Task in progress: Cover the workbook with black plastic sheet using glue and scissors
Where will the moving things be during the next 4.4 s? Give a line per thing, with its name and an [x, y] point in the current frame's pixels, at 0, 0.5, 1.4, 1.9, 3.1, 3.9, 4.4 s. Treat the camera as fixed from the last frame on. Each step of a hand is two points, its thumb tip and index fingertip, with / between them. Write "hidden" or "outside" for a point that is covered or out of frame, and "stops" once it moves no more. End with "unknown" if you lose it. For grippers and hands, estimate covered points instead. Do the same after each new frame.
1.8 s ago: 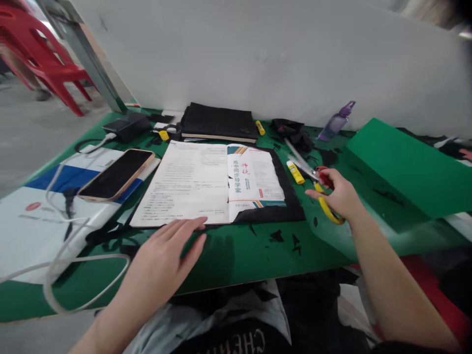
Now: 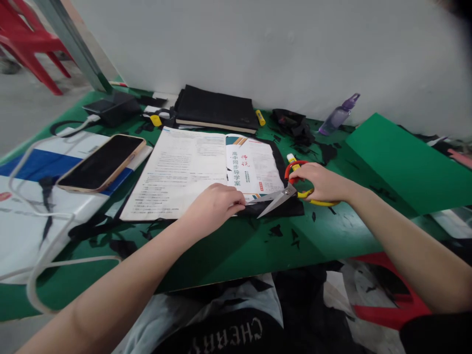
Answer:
red and yellow handled scissors: [291, 191] [289, 193] [289, 191] [288, 192] [280, 199] [280, 201] [285, 191]
left hand: [243, 204]/[242, 208] [243, 205]/[242, 210] [243, 206]/[240, 210] [243, 205]/[240, 209] [244, 205]/[242, 209] [244, 205]/[242, 209] [229, 179]/[231, 182]
right hand: [302, 196]/[289, 182] [300, 199]/[287, 185] [300, 191]/[293, 185] [292, 206]/[290, 185] [284, 211]/[282, 192] [284, 211]/[286, 196] [285, 199]/[292, 190]

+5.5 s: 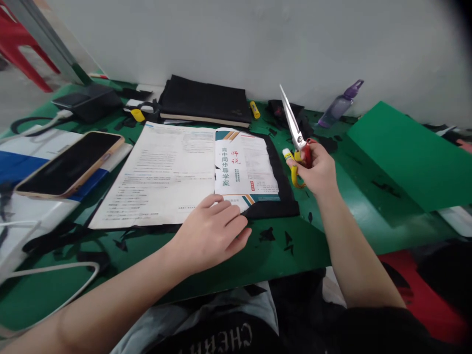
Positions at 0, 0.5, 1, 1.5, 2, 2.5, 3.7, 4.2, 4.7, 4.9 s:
red and yellow handled scissors: [300, 144] [309, 146] [287, 171] [279, 191] [282, 186] [283, 182] [276, 199] [278, 199] stops
left hand: [247, 228]/[238, 230] [237, 218]/[220, 218] [268, 271]/[267, 234] [251, 232]/[253, 220] [252, 234]/[247, 220] [245, 215]/[246, 213] [244, 213]/[235, 199] [242, 215]/[233, 202] stops
right hand: [288, 162]/[299, 154] [288, 165]/[305, 152] [285, 187]/[292, 168] [280, 204]/[282, 180] [282, 200]/[288, 176] [281, 203]/[286, 177] [280, 213]/[283, 188] [281, 212]/[288, 189] [283, 207]/[291, 192] [285, 209]/[292, 192]

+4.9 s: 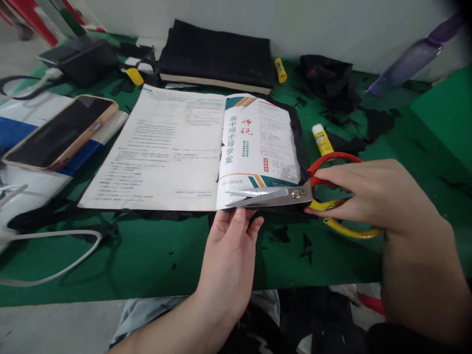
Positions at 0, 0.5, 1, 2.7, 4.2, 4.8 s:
red and yellow handled scissors: [302, 194] [304, 194] [310, 178] [354, 130] [357, 134] [355, 141]
uncapped yellow glue stick: [322, 142] [322, 142] [322, 142] [322, 142] [322, 142] [358, 136]
right hand: [309, 206]/[322, 185] [313, 201]/[325, 185] [309, 189]/[326, 170] [343, 145]/[360, 144] [339, 144]/[345, 139] [408, 110]/[382, 117]

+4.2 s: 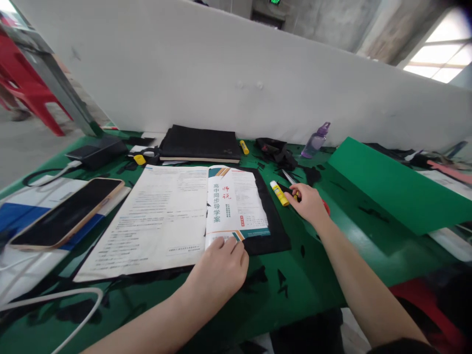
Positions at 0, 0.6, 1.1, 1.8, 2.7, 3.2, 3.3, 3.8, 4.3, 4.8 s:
uncapped yellow glue stick: [279, 193] [293, 190] [257, 213] [257, 210] [248, 232] [253, 228] [249, 223] [252, 227] [253, 225] [247, 232]
left hand: [236, 257]/[243, 252] [249, 252]/[248, 234] [242, 259]/[250, 247] [241, 260]/[246, 252] [242, 264]/[245, 264] [249, 270]/[246, 266] [249, 270]/[244, 268] [248, 268]/[243, 271] stops
right hand: [287, 194]/[291, 190] [306, 178]/[300, 180] [255, 186]/[263, 198] [245, 210]/[258, 221] [232, 243]/[249, 245] [249, 215]/[263, 225] [237, 225]/[251, 233] [246, 220]/[260, 230] [242, 222]/[255, 232] [235, 231]/[246, 239]

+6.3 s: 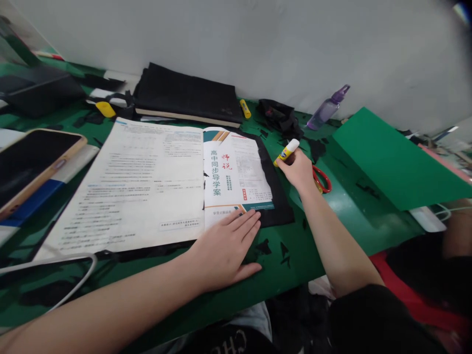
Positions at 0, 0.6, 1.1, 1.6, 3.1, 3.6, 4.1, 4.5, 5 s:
uncapped yellow glue stick: [286, 152] [293, 147] [301, 152] [297, 160] [244, 227] [257, 216] [214, 187] [199, 179] [189, 167]
left hand: [263, 268]/[262, 225] [263, 261]/[264, 224] [260, 237]/[256, 222] [161, 247]/[146, 205] outside unknown
right hand: [278, 161]/[285, 156] [283, 154]/[288, 152] [306, 144]/[307, 148] [286, 162]/[286, 159] [242, 210]/[229, 208] [252, 198]/[241, 192] [205, 189]/[214, 186] [187, 185]/[210, 186] [183, 172]/[200, 168]

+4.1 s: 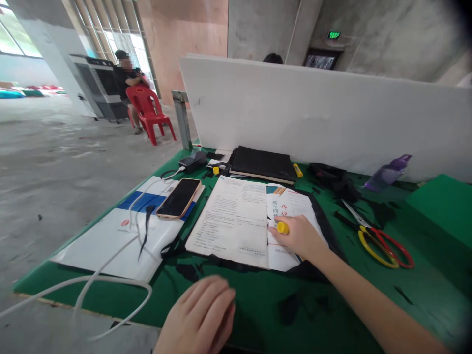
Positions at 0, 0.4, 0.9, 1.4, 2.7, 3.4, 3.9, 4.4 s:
uncapped yellow glue stick: [282, 227] [272, 220] [267, 210] [295, 203] [300, 208] stops
smartphone in a peach case: [179, 198] [179, 198] [179, 198] [185, 192] [191, 195] [188, 198] stops
left hand: [231, 291]/[240, 280] [226, 259]/[235, 252] [219, 249]/[227, 243] [194, 201]/[177, 188] [195, 207]/[179, 195] [235, 225]/[239, 218] [336, 299]/[332, 285] [361, 322]/[356, 322]
right hand: [273, 228]/[277, 228] [260, 222]/[273, 228] [259, 213]/[268, 212] [301, 208]/[296, 203] [223, 189]/[223, 192] [315, 214]/[311, 204] [311, 217]/[307, 209] [309, 218]/[307, 212]

